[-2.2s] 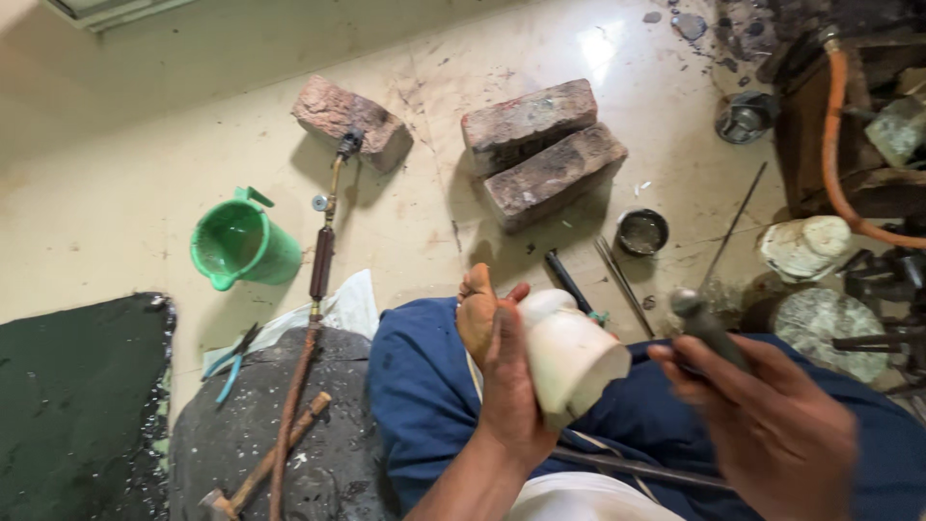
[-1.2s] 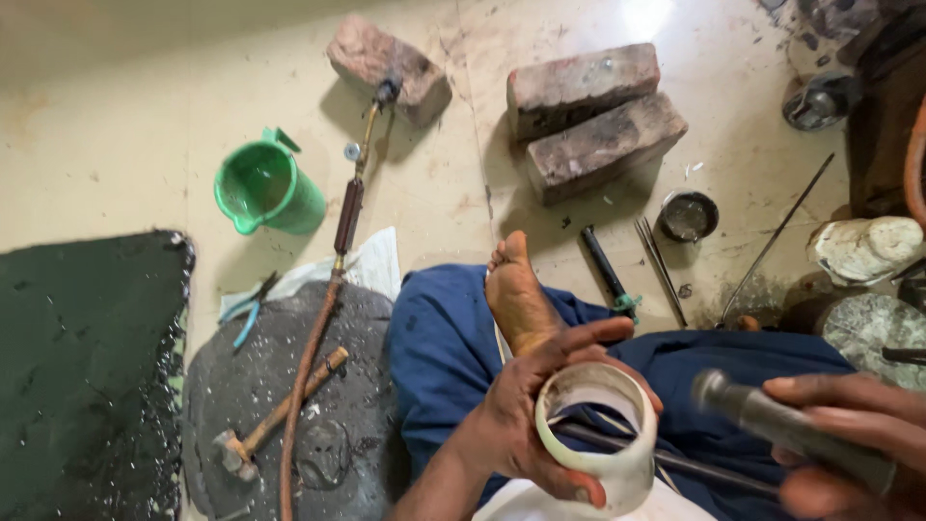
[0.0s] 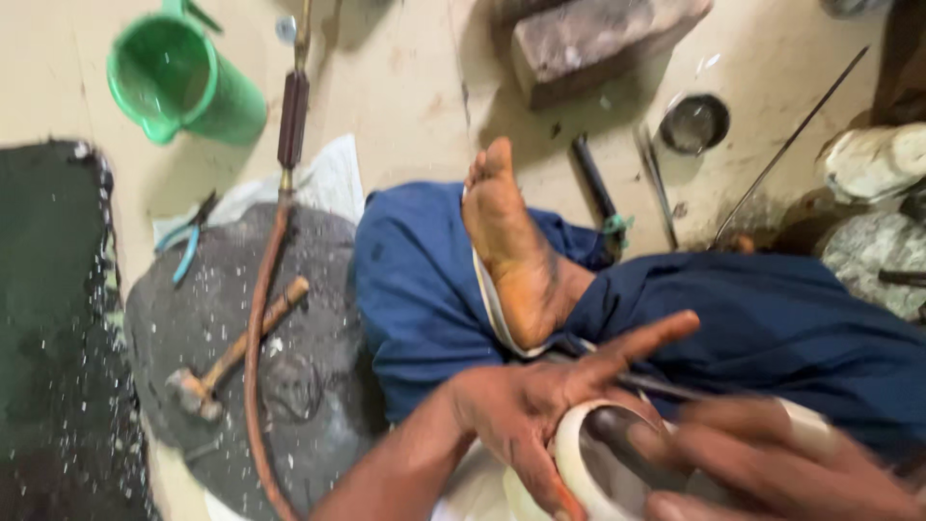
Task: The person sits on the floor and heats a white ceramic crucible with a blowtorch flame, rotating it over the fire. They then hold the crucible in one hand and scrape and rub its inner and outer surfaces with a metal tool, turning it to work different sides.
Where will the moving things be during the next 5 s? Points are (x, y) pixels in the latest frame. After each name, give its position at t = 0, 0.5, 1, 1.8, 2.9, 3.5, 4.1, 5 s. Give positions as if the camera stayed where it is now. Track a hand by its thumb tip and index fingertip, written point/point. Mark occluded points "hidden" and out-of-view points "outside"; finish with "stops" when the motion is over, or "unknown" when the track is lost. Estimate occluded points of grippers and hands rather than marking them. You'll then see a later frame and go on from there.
white hollow crucible: (600, 463) (601, 463) (597, 463) (598, 456) (596, 465) (593, 461) (587, 455) (564, 371)
ball-tipped metal tool: (648, 452) (648, 455) (653, 452) (641, 443) (688, 492) (640, 446) (733, 508) (665, 437)
left hand: outside/(656, 325) (575, 514)/(657, 319) (567, 503)/(657, 317) outside/(678, 330) outside/(654, 329) (546, 515)/(666, 322) (549, 512)/(632, 317) (467, 336)/(568, 248)
right hand: (687, 514)/(658, 460) (723, 520)/(709, 456) outside/(697, 470) (705, 512)/(669, 451) outside/(679, 461) (723, 515)/(672, 467) (765, 501)/(724, 450) (634, 424)/(656, 375)

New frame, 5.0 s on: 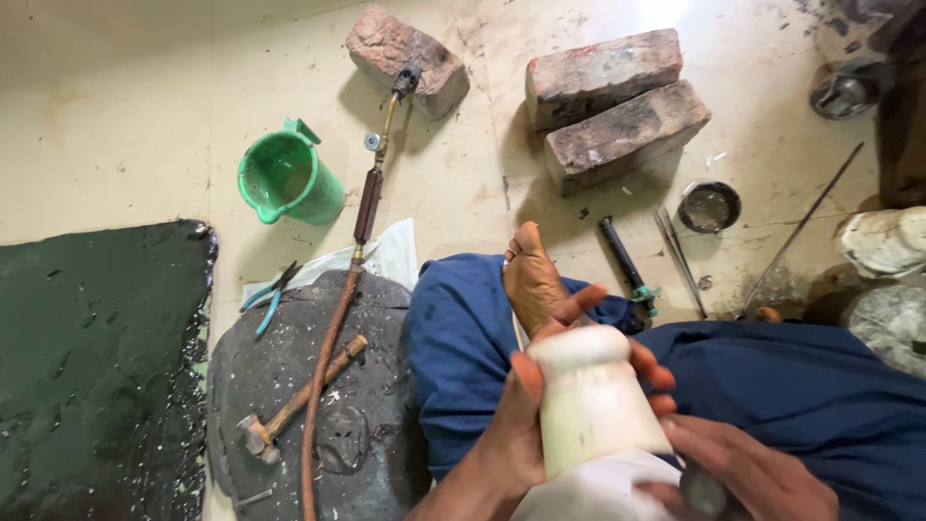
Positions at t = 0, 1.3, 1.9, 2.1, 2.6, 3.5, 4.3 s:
white hollow crucible: (596, 398) (658, 355) (655, 361) (614, 376) (573, 364) (617, 480) (626, 486)
ball-tipped metal tool: (702, 488) (740, 392) (760, 384) (735, 412) (782, 450) (706, 512) (667, 510)
left hand: (515, 361)/(597, 299) (585, 340)/(610, 309) (583, 345)/(610, 307) (553, 333)/(591, 311) (533, 352)/(555, 283) outside/(608, 353) outside/(627, 356)
right hand: (671, 475)/(689, 425) (722, 371)/(706, 383) (717, 374)/(713, 350) (702, 402)/(712, 363) (824, 480)/(808, 416) outside/(673, 479) outside/(671, 502)

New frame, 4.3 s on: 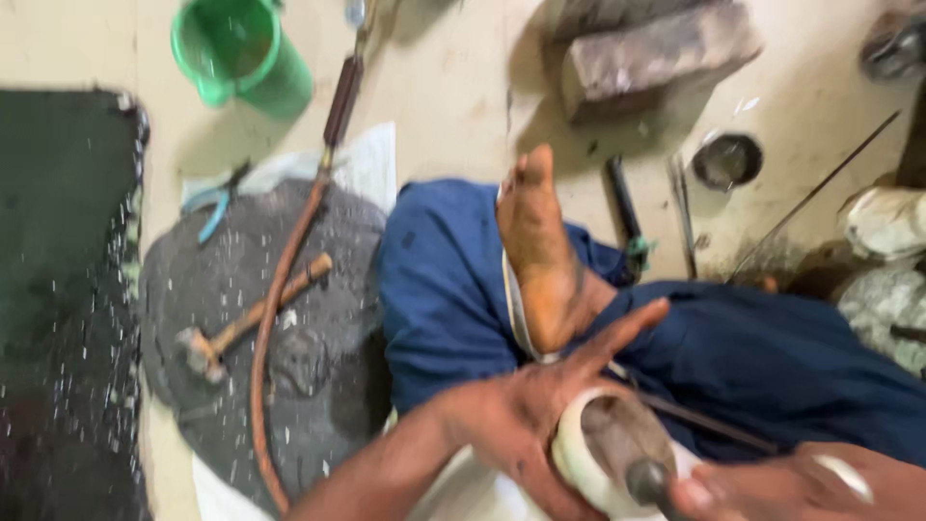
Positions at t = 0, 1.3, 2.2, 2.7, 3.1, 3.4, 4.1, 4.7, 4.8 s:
white hollow crucible: (615, 454) (614, 458) (616, 456) (608, 455) (614, 447) (610, 444) (586, 342) (602, 350) (611, 343)
ball-tipped metal tool: (666, 492) (674, 454) (721, 500) (713, 493) (663, 458) (817, 510) (710, 429) (714, 417) (718, 384)
left hand: outside/(633, 316) (583, 511)/(670, 319) (574, 518)/(673, 340) (571, 514)/(662, 331) outside/(682, 342) (584, 506)/(675, 325) (557, 300)/(598, 288) (567, 320)/(578, 256) (553, 313)/(581, 261)
right hand: outside/(677, 488) (744, 488)/(691, 436) (745, 513)/(678, 462) (731, 484)/(675, 427) (707, 493)/(664, 433) (851, 503)/(794, 461) (651, 422)/(663, 380) (651, 396)/(681, 349) (666, 360)/(683, 325)

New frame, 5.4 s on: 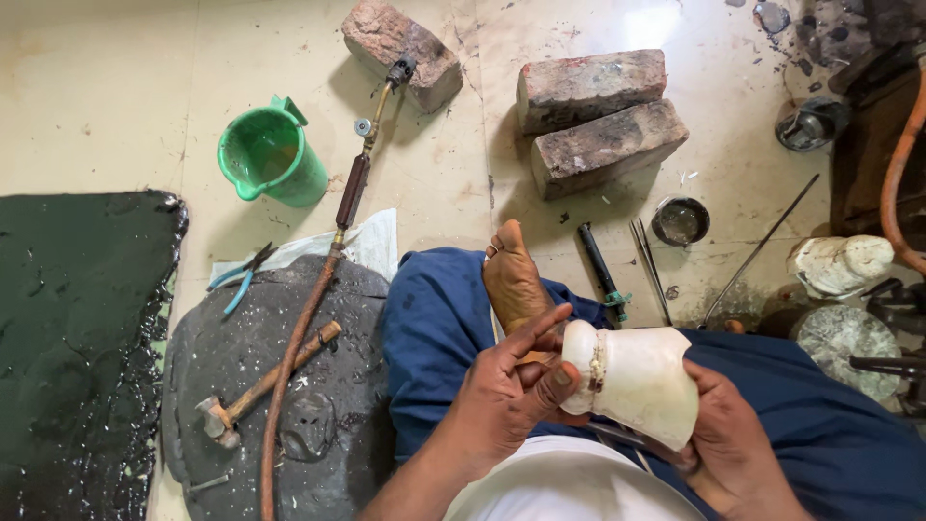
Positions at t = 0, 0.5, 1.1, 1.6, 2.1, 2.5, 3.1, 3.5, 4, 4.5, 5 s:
white hollow crucible: (631, 381) (634, 382) (623, 411) (606, 413) (588, 410) (581, 407) (591, 401) (547, 386) (558, 381) (570, 386) (582, 397)
ball-tipped metal tool: hidden hidden (676, 475) (687, 401) (687, 463) (682, 466) (693, 448) (689, 408) (652, 361) (664, 383) (685, 371)
left hand: (567, 372)/(570, 315) (583, 366)/(583, 338) (586, 443)/(583, 355) (560, 444)/(577, 343) (567, 449)/(567, 338) (575, 449)/(559, 331) (550, 411)/(567, 335) (507, 329)/(546, 310) (468, 351)/(521, 288) (602, 435)/(512, 323) (596, 452)/(512, 316)
right hand: (658, 385)/(639, 375) (662, 399)/(639, 396) (650, 391)/(628, 378) (649, 398)/(647, 381) (642, 454)/(639, 439) (631, 461)/(631, 438) (653, 430)/(658, 393) (618, 423)/(624, 365) (634, 340)/(623, 322) (648, 355)/(635, 345) (663, 356)/(652, 345)

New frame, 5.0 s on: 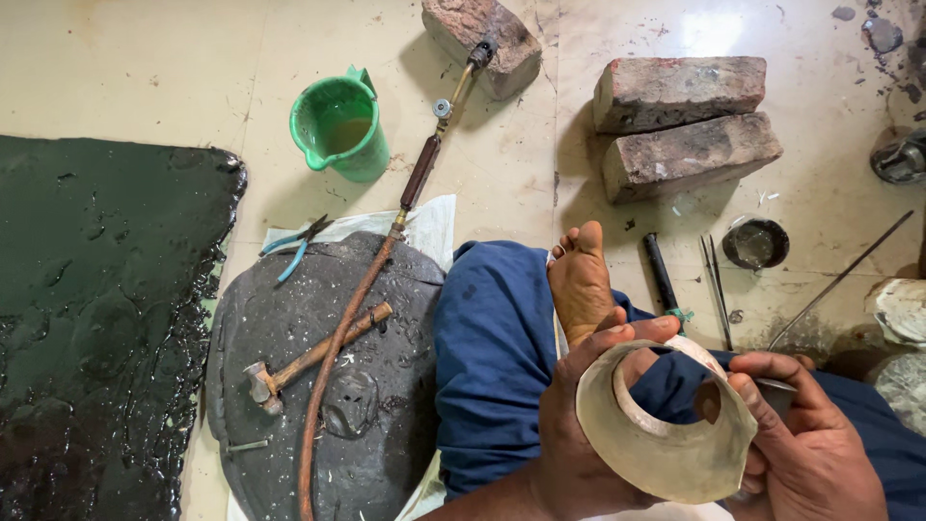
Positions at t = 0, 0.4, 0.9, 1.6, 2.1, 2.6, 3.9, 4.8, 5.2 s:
white hollow crucible: (666, 420) (605, 353) (587, 347) (592, 336) (580, 338) (563, 336) (582, 343) (564, 319) (570, 313)
ball-tipped metal tool: (770, 405) (803, 418) (747, 477) (659, 439) (635, 435) (622, 439) (665, 470) (693, 445) (686, 438)
left hand: (703, 487)/(626, 330) (629, 402)/(594, 289) (555, 377)/(603, 280) (549, 351)/(631, 295) (529, 353)/(604, 290) (517, 338)/(593, 277) (533, 364)/(625, 315) (541, 318)/(582, 292) (554, 315)/(585, 280)
right hand: (747, 386)/(731, 372) (805, 423)/(811, 360) (806, 490)/(743, 436) (674, 457)/(672, 397) (645, 464)/(644, 409) (640, 492)/(645, 422) (654, 491)/(648, 426) (698, 467)/(741, 427) (699, 438)/(693, 396)

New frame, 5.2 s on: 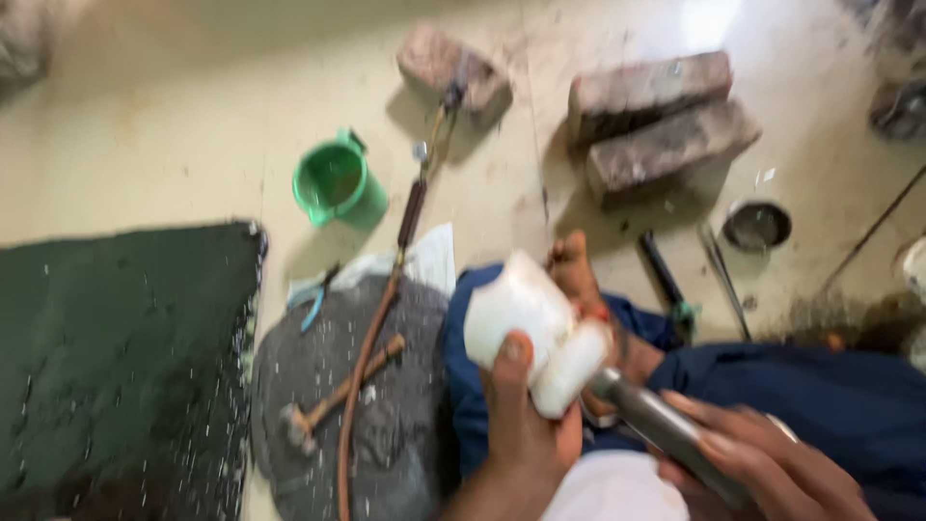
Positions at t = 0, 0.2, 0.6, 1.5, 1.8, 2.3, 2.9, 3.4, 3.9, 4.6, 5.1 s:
white hollow crucible: (532, 330) (530, 328) (545, 331) (535, 334) (528, 337) (529, 344) (522, 344) (578, 397) (587, 433) (550, 403) (529, 366)
ball-tipped metal tool: (668, 434) (653, 427) (641, 409) (650, 421) (687, 448) (677, 464) (656, 430) hidden hidden hidden (680, 327)
left hand: (510, 335)/(548, 296) (509, 332)/(538, 302) (509, 316)/(576, 295) (499, 339)/(574, 306) (492, 332)/(574, 300) (482, 349)/(565, 309) (487, 355)/(554, 312) (619, 451)/(589, 329) (608, 468)/(545, 353) (533, 390)/(502, 313) (591, 395)/(454, 322)
right hand: (681, 432)/(669, 392) (637, 446)/(646, 401) (631, 428)/(635, 389) (637, 448)/(647, 394) (632, 445)/(646, 399) (662, 502)/(666, 483) (629, 419)/(639, 378) (664, 447)/(646, 400) (590, 406)/(577, 376) (522, 315)/(516, 290) (707, 343)/(683, 323)

